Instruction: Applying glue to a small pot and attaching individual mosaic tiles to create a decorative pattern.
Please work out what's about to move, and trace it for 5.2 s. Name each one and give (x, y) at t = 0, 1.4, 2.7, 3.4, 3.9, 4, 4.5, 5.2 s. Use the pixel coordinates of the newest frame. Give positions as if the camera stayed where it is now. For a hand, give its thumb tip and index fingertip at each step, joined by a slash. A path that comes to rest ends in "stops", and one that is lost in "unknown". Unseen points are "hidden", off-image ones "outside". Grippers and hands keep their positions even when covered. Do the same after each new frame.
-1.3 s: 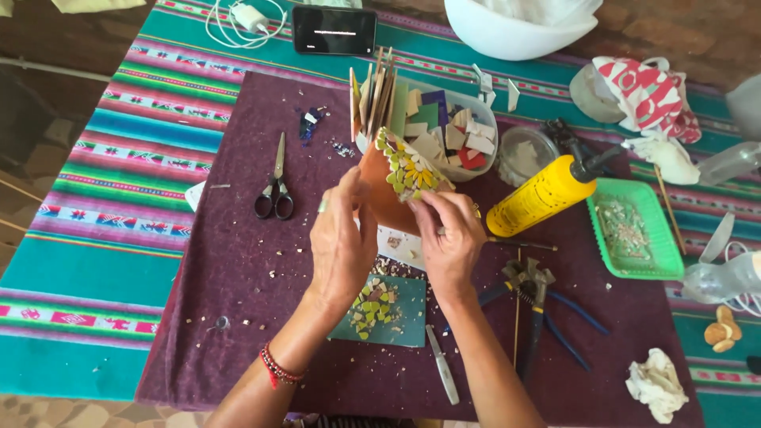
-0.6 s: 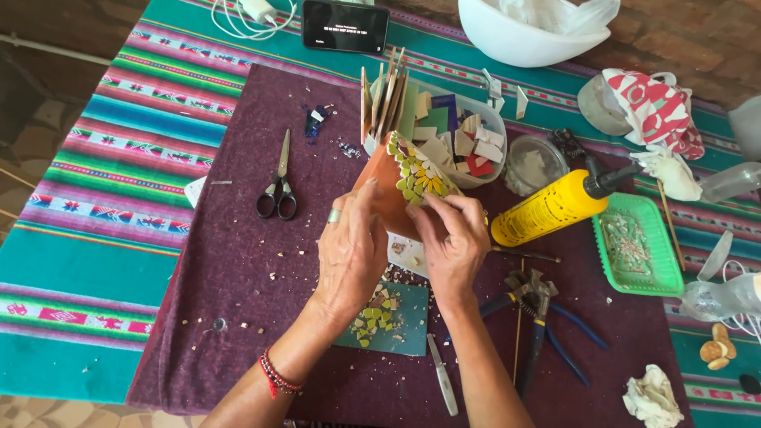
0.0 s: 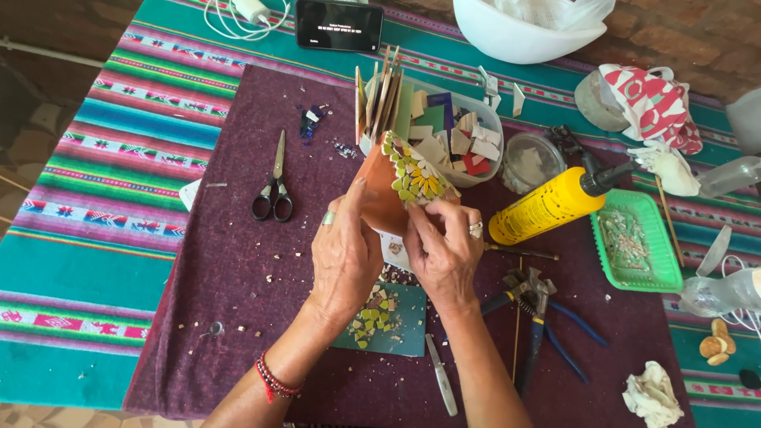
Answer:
left hand: (360, 220)/(361, 180) (376, 235)/(398, 186) (343, 284)/(361, 267) (392, 263)/(389, 240) (410, 220)/(393, 201) (413, 214)/(392, 202) (394, 226)/(401, 227) (386, 232)/(399, 224)
right hand: (411, 216)/(407, 207) (430, 215)/(410, 200) (368, 297)/(376, 298) (395, 263)/(392, 255) (426, 228)/(417, 219) (428, 219)/(422, 207) (419, 208)/(425, 198) (418, 213)/(421, 209)

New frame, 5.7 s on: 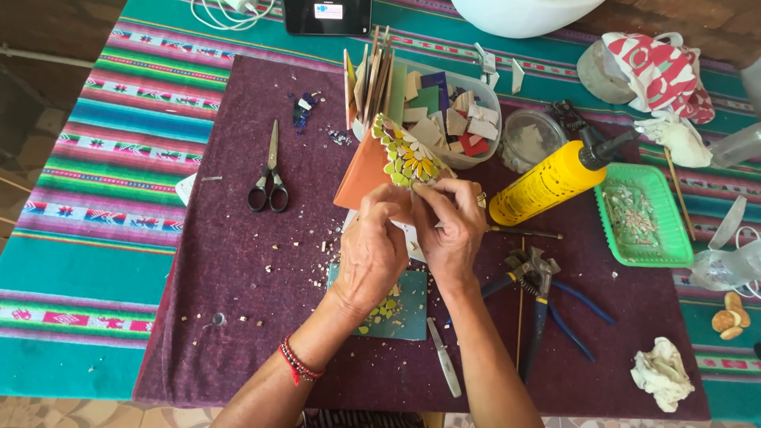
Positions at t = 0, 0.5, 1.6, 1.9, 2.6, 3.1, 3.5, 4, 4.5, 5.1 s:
left hand: (389, 216)/(401, 208) (386, 220)/(409, 204) (377, 222)/(397, 205) (382, 218)/(395, 207) (385, 214)/(400, 205) (388, 218)/(403, 208) (368, 295)/(382, 268) (377, 301)/(388, 283) (371, 303)/(385, 266) (384, 306)/(382, 262)
right hand: (415, 192)/(412, 187) (419, 199)/(408, 189) (421, 198)/(412, 187) (412, 197)/(413, 193) (419, 190)/(409, 187) (420, 199)/(412, 186) (392, 308)/(387, 308) (390, 314)/(386, 302) (400, 299)/(389, 288) (391, 294)/(389, 283)

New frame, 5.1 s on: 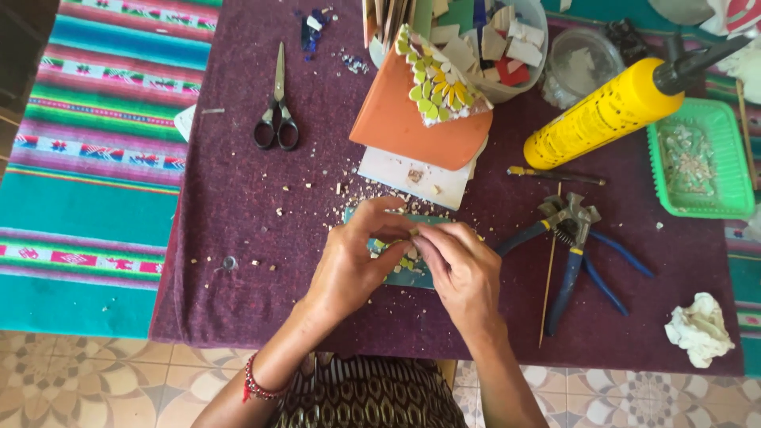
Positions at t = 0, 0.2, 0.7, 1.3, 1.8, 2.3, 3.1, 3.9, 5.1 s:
small green mosaic tile: (413, 234) (424, 233) (435, 164) (431, 140) (434, 127) stops
left hand: (406, 251)/(404, 202) (422, 243)/(411, 207) (431, 161)/(405, 153) (425, 141)/(401, 136) (416, 137)/(409, 127) (416, 151)/(407, 131) (413, 155)/(407, 126) (414, 160)/(413, 131) (411, 160)/(419, 129)
right hand: (414, 239)/(412, 227) (424, 236)/(426, 225) (437, 173)/(435, 162) (432, 152)/(430, 138) (438, 137)/(438, 124) (430, 134)/(433, 127) (431, 132)/(436, 128) (435, 139)/(435, 132) (437, 141)/(431, 129)

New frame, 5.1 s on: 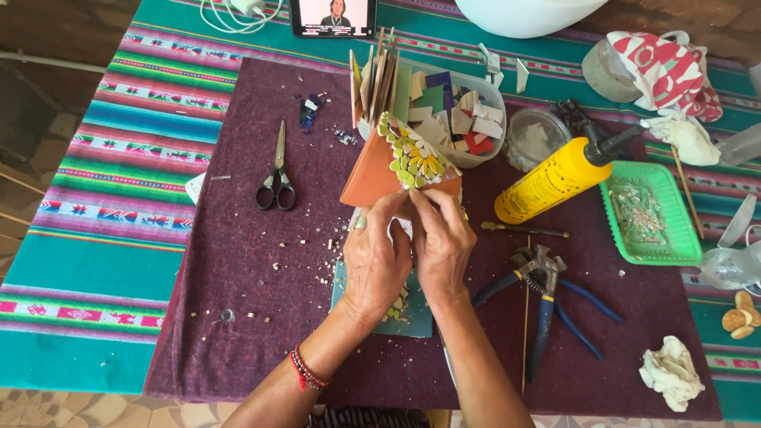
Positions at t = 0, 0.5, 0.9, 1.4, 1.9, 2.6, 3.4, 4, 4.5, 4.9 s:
left hand: (393, 218)/(398, 194) (402, 222)/(413, 195) (400, 225)/(410, 191) (393, 232)/(407, 210) (394, 235)/(407, 223) (394, 235)/(405, 224) (396, 237)/(411, 220) (396, 241)/(417, 225) (396, 243)/(418, 232) (397, 234)/(417, 225)
right hand: (415, 203)/(409, 193) (427, 201)/(416, 184) (434, 201)/(415, 183) (436, 199)/(425, 175) (440, 199)/(421, 175) (435, 203)/(408, 187) (451, 206)/(422, 180) (447, 211)/(420, 185) (444, 210)/(419, 185) (440, 207)/(415, 183)

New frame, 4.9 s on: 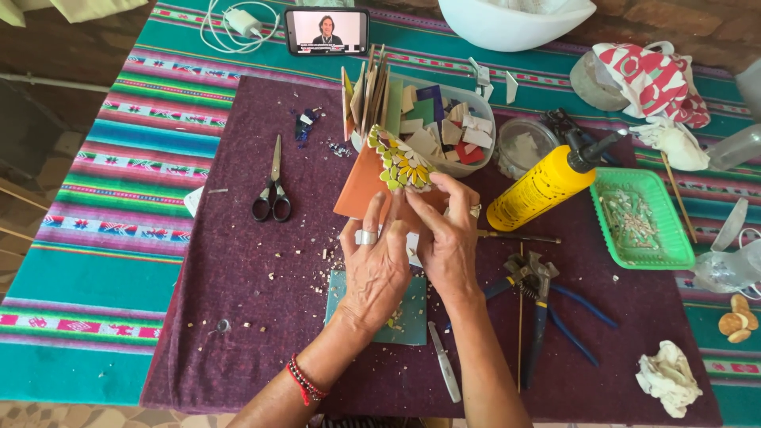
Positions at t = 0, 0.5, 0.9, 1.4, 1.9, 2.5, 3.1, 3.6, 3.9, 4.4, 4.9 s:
left hand: (387, 241)/(406, 231) (387, 232)/(403, 225) (376, 239)/(399, 229) (376, 246)/(397, 234) (374, 248)/(395, 237) (391, 235)/(407, 221) (394, 237)/(404, 222) (387, 234)/(396, 196) stops
right hand: (428, 213)/(403, 191) (428, 210)/(402, 189) (438, 218)/(412, 189) (431, 217)/(396, 186) (433, 214)/(388, 182) (430, 225)/(402, 180) (431, 198)/(390, 164) (434, 193)/(390, 156) (434, 191)/(383, 160) (433, 183)/(388, 165) (426, 185)/(390, 173)

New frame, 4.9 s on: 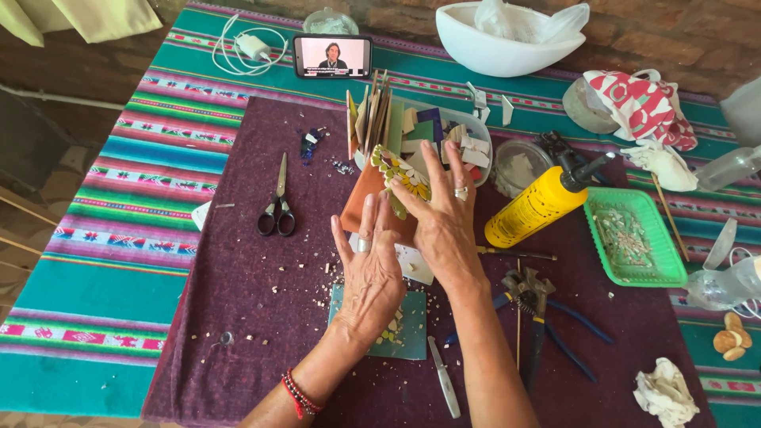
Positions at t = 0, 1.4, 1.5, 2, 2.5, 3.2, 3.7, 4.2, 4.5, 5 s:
left hand: (380, 247)/(395, 213) (384, 248)/(399, 230) (383, 249)/(400, 230) (391, 256)/(406, 212) (388, 248)/(393, 187) (382, 244)/(394, 183) (370, 242)/(390, 170) (375, 259)/(391, 198) (375, 255)/(391, 188) (381, 233)/(394, 170)
right hand: (426, 201)/(393, 189) (424, 198)/(396, 187) (420, 199)/(396, 189) (409, 205)/(400, 194) (408, 212)/(398, 186) (427, 209)/(401, 193) (451, 211)/(423, 188) (438, 225)/(413, 212) (440, 224)/(417, 204) (430, 227)/(412, 190)

